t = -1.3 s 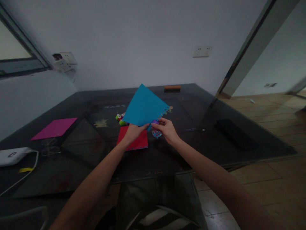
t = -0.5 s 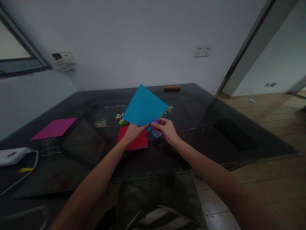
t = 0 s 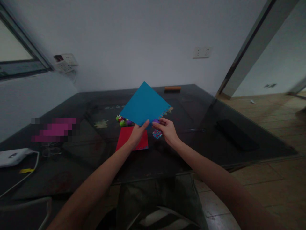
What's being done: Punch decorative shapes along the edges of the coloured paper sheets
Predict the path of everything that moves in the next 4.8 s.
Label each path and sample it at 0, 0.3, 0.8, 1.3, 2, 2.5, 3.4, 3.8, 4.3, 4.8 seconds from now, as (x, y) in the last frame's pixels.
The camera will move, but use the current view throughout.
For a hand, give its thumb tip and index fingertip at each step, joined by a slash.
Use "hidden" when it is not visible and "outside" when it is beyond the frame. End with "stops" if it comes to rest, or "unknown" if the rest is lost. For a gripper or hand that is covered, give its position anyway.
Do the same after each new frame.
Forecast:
left hand: (149, 121)/(148, 115) (154, 125)/(152, 116) (147, 120)/(147, 115) (147, 120)/(148, 116) (147, 121)/(147, 116) (148, 120)/(148, 117) (148, 121)/(147, 116) (148, 121)/(147, 117) (150, 123)/(150, 118) (153, 124)/(152, 117)

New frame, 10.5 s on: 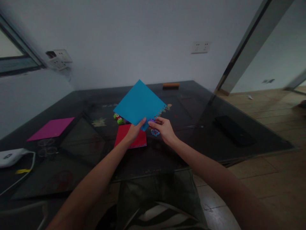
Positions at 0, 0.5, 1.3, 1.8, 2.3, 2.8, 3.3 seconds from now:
left hand: (145, 119)/(145, 114) (146, 121)/(147, 115) (151, 123)/(149, 116) (152, 123)/(150, 115) (153, 123)/(152, 115) (154, 122)/(152, 114) (149, 118)/(150, 114)

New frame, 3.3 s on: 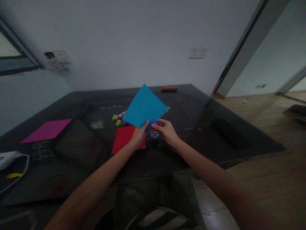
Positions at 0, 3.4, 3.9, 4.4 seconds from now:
blue paper sheet: (145, 107) hidden hidden (143, 121)

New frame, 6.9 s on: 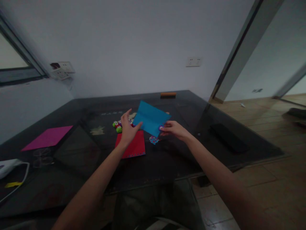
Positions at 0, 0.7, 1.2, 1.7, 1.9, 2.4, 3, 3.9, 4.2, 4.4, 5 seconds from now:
blue paper sheet: (151, 118) (157, 118) (157, 116) (157, 117) (156, 117) (158, 116) (159, 117) (156, 117) stops
left hand: (142, 122)/(133, 111) (148, 122)/(147, 121) (153, 127)/(152, 129) (154, 127)/(153, 131) (153, 126)/(152, 130) (154, 128)/(154, 131) (154, 127)/(153, 130) (156, 130)/(154, 134) (156, 130)/(154, 133) (156, 129)/(154, 134) (153, 126)/(152, 131)
right hand: (160, 128)/(161, 128) (163, 126)/(165, 123) (164, 127)/(167, 124) (165, 128)/(165, 125) (164, 128)/(164, 127) (164, 129)/(164, 128) (164, 127)/(164, 126) (163, 129)/(164, 127) (163, 129)/(163, 128) (163, 129)/(163, 127) (165, 128)/(164, 125)

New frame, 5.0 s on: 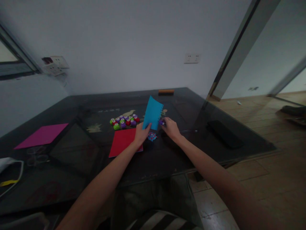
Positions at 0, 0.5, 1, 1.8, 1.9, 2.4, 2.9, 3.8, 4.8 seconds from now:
blue paper sheet: (153, 113) (145, 109) (145, 109) (145, 110) (145, 110) stops
purple craft punch: (162, 123) (165, 119) (166, 118) (166, 116) (166, 116) (166, 118) (166, 117) (174, 112) (174, 118)
left hand: (151, 123)/(150, 128) (147, 121)/(147, 125) (148, 122)/(146, 126) (148, 122)/(147, 125) (148, 122)/(147, 125) (149, 122)/(147, 125) (149, 123)/(147, 125) (147, 121)/(144, 127) (146, 120)/(144, 126)
right hand: (163, 125)/(162, 122) (165, 121)/(164, 117) (165, 121)/(164, 116) (165, 120)/(168, 115) (165, 120)/(168, 114) (165, 122)/(167, 116) (164, 123)/(167, 115) (171, 114)/(174, 107) (174, 120)/(173, 115)

